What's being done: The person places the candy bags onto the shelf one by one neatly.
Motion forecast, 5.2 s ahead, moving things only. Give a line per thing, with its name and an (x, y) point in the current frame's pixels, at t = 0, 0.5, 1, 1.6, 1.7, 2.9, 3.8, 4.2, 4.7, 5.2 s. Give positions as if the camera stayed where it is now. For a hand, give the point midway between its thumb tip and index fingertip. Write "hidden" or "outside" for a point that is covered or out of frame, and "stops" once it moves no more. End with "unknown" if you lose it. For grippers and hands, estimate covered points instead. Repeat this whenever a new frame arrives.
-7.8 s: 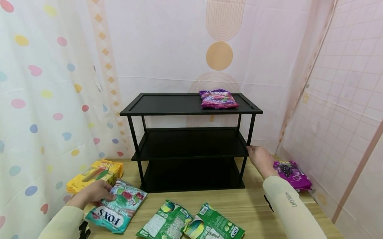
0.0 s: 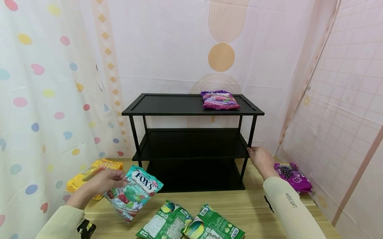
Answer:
teal Fox's mint candy bag: (134, 193) (145, 183) (153, 172) (161, 163) (162, 160) (167, 138) (169, 117) (170, 109) (170, 102) (172, 103)
left hand: (119, 183) (128, 176) (134, 168) (140, 158) (140, 156) (147, 135) (149, 114) (150, 106) (150, 99) (152, 94)

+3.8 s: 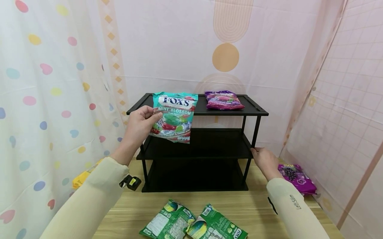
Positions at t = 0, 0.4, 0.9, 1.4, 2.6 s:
teal Fox's mint candy bag: (173, 117) (174, 109) (174, 102) (176, 103) (177, 108)
left hand: (153, 114) (154, 106) (154, 99) (156, 94) (165, 107)

